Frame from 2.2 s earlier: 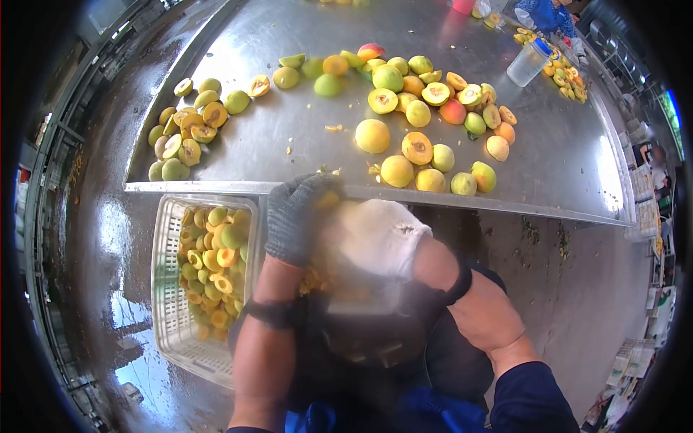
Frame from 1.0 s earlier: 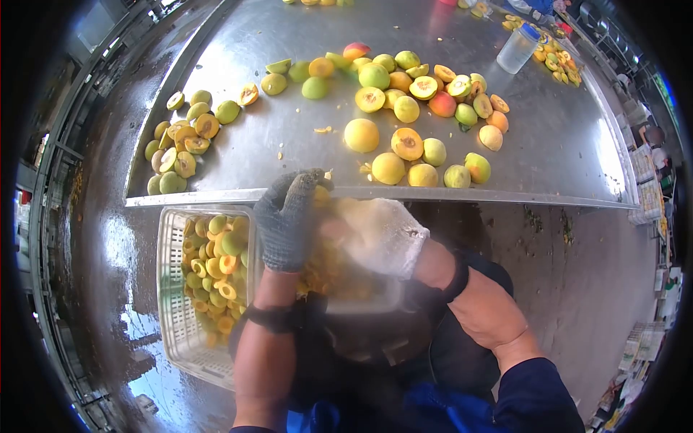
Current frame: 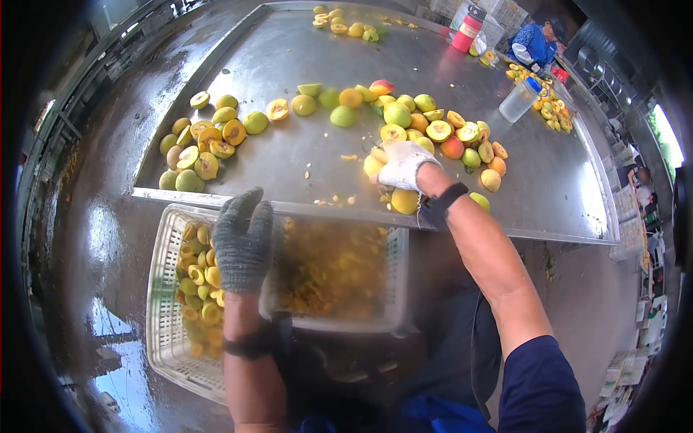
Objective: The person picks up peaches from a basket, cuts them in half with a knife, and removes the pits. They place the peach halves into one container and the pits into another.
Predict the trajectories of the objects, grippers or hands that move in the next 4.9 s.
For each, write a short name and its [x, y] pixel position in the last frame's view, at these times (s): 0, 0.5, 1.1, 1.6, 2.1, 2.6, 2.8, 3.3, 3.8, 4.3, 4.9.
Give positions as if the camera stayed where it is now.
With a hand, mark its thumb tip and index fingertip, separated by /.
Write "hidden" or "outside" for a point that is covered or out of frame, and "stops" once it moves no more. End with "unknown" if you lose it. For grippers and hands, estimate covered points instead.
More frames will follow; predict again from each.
small wooden-handled pitting knife: [379, 155] [382, 212] [362, 220] [367, 219] hidden hidden hidden hidden hidden hidden [372, 262]
large yellow-orange peach half: [375, 167] [351, 228] [341, 214] [340, 214] [351, 222] [351, 211] [347, 214] [352, 220] [364, 216] [322, 216] hidden
left hand: [263, 207]/[258, 192] [314, 207]/[356, 204] [324, 195]/[342, 183] [327, 202]/[335, 186] [345, 213]/[355, 207] [358, 211]/[348, 194] [366, 222]/[351, 204] [376, 237]/[356, 203] [360, 216]/[348, 201] [277, 191]/[319, 181] [222, 227]/[222, 218]
right hand: [376, 176]/[382, 164] [365, 222]/[364, 232] [365, 239]/[371, 219] [352, 230]/[363, 225] [350, 250]/[357, 249] [363, 229]/[371, 228] [355, 240]/[370, 238] [354, 244]/[364, 245] [357, 246]/[362, 241] [375, 262]/[371, 248] [374, 275]/[351, 246]

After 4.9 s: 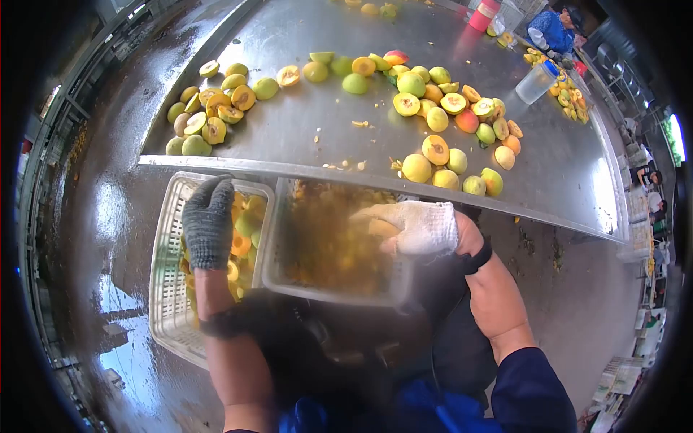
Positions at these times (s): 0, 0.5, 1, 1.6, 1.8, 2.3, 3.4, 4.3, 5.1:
small wooden-handled pitting knife: [379, 227] [432, 135] [397, 165] [378, 175] [383, 177] hidden hidden hidden [458, 142]
orange-fleshed peach half: [435, 149] [432, 146] [346, 180] [355, 165] [357, 165] [363, 185] [363, 182] [335, 189] hidden
left hand: [225, 187]/[227, 179] [224, 174]/[218, 163] [336, 171]/[344, 157] [357, 158]/[359, 146] [353, 160]/[356, 146] [371, 185]/[367, 159] [364, 167]/[364, 168] [304, 152]/[340, 159] [252, 176]/[247, 162]
right hand: [381, 242]/[359, 210] [421, 155]/[434, 145] [391, 157]/[380, 167] [375, 192]/[381, 174] [368, 192]/[378, 185] [366, 214]/[378, 207] [369, 195]/[371, 209] [384, 244]/[372, 209] [444, 155]/[455, 148]

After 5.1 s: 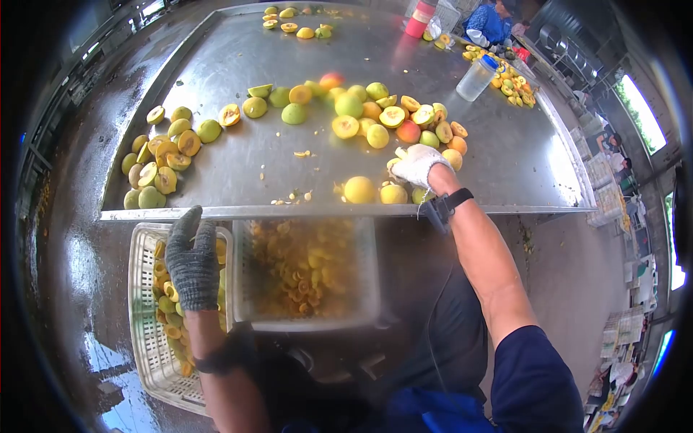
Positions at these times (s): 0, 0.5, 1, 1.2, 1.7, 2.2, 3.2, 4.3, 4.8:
small wooden-handled pitting knife: [401, 155] [331, 194] [322, 209] [319, 213] hidden hidden hidden [321, 254] [354, 173]
pale green peach half: [398, 171] [306, 223] [286, 208] [291, 207] [286, 212] [310, 211] [293, 213] [251, 248] hidden
left hand: [205, 224]/[199, 210] [318, 220]/[309, 203] [266, 199]/[284, 180] [278, 197]/[287, 178] [264, 203]/[276, 189] [321, 211]/[312, 197] [312, 214]/[290, 200] [246, 229]/[241, 212] [204, 234]/[196, 223]
right hand: [387, 170]/[398, 162] [313, 204]/[321, 209] [319, 220]/[323, 206] [317, 225]/[319, 214] [296, 235]/[307, 229] [320, 231]/[321, 246] [302, 236]/[313, 239] [327, 278]/[306, 253] [349, 197]/[365, 185]

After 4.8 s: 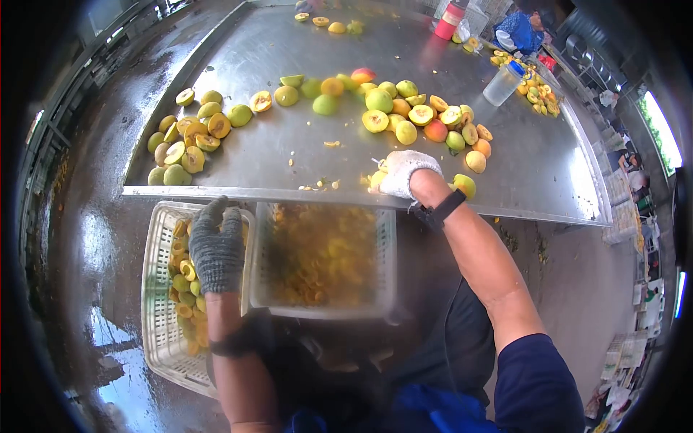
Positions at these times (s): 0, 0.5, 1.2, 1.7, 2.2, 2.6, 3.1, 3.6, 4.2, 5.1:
small wooden-handled pitting knife: [382, 166] [364, 193] [351, 198] [350, 203] hidden hidden hidden hidden [373, 220] [364, 188]
round yellow peach half: [379, 182] [337, 213] [318, 191] [322, 190] [332, 200] [328, 207] [330, 195] [338, 208] [261, 218] hidden
yellow blushed peach half: [418, 190] [418, 190] [418, 190] [418, 190] [418, 190] [418, 190] [418, 190] [418, 190] [418, 190] [342, 220]
left hand: [230, 212]/[222, 201] [329, 200]/[345, 189] [295, 180]/[316, 162] [319, 188]/[321, 169] [348, 204]/[337, 188] [338, 197]/[336, 194] [314, 179]/[332, 181] [330, 191]/[326, 188] [239, 197]/[252, 184] [326, 198]/[330, 183]
right hand: [376, 189]/[392, 178] [358, 210]/[341, 197] [347, 210]/[352, 192] [331, 214]/[342, 205] [336, 223]/[345, 227] [331, 244]/[340, 243] [339, 219]/[347, 235] [339, 228]/[344, 236] [373, 220]/[371, 201] [364, 211]/[348, 179]

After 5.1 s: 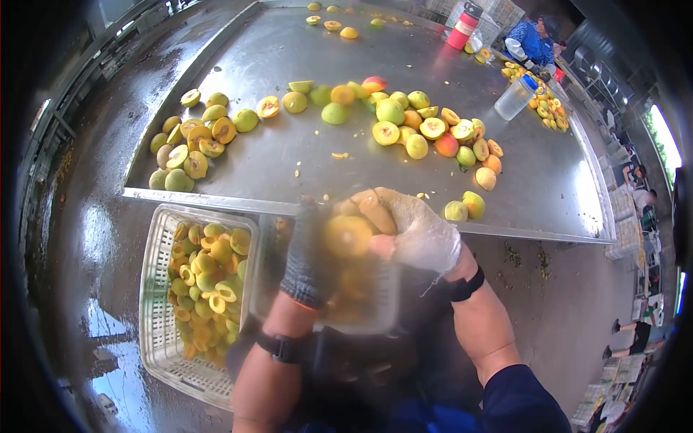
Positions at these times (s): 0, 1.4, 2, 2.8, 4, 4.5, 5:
small wooden-handled pitting knife: [375, 212] hidden hidden hidden [487, 188] [434, 184] [394, 182]
yellow blushed peach half: [348, 236] [334, 220] [338, 227] [334, 227] hidden hidden hidden
small yellow-green peach half: [456, 212] [456, 212] [456, 212] [456, 212] [456, 212] [396, 218] [332, 225]
pointed green-yellow peach half: [473, 205] [473, 205] [473, 205] [473, 205] [473, 208] [435, 175] [435, 175]
left hand: [333, 217]/[337, 200] [346, 211]/[339, 201] [331, 203]/[331, 213] [331, 217]/[330, 214] [228, 226]/[224, 214] [276, 200]/[276, 190] [343, 207]/[345, 191]
right hand: [374, 237]/[357, 201] [339, 249]/[350, 243] [345, 248]/[349, 266] [349, 248]/[359, 251] [475, 194]/[482, 190] [429, 199]/[444, 186] [383, 197]/[374, 186]

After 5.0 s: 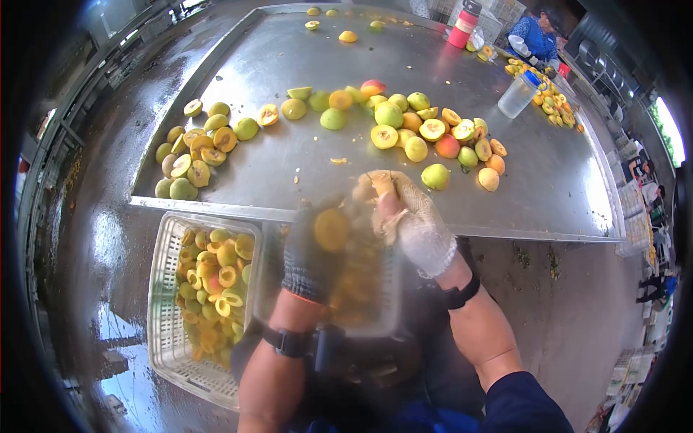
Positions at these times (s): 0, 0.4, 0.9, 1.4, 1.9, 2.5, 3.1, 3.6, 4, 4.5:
small wooden-handled pitting knife: [383, 187] [338, 224] [341, 231] [338, 235] [337, 239] [343, 238] [367, 207] [383, 181] [357, 225] [343, 235]
small yellow-green peach half: [331, 229] [311, 222] [316, 219] [309, 225] [319, 232] [323, 230] [328, 213] [319, 215] [321, 215] [321, 220]
left hand: [335, 214]/[339, 197] [317, 209]/[310, 195] [278, 196]/[317, 195] [286, 203]/[312, 201] [315, 210]/[321, 209] [331, 215]/[325, 206] [334, 198]/[321, 167] [343, 215]/[329, 185] [307, 190]/[324, 179] [330, 208]/[324, 199]
right hand: [372, 203]/[364, 192] [339, 240]/[342, 217] [320, 244]/[334, 232] [316, 248]/[330, 240] [320, 258]/[337, 241] [322, 253]/[338, 236] [341, 213]/[342, 214] [365, 203]/[371, 193] [335, 236]/[348, 225] [321, 250]/[338, 238]

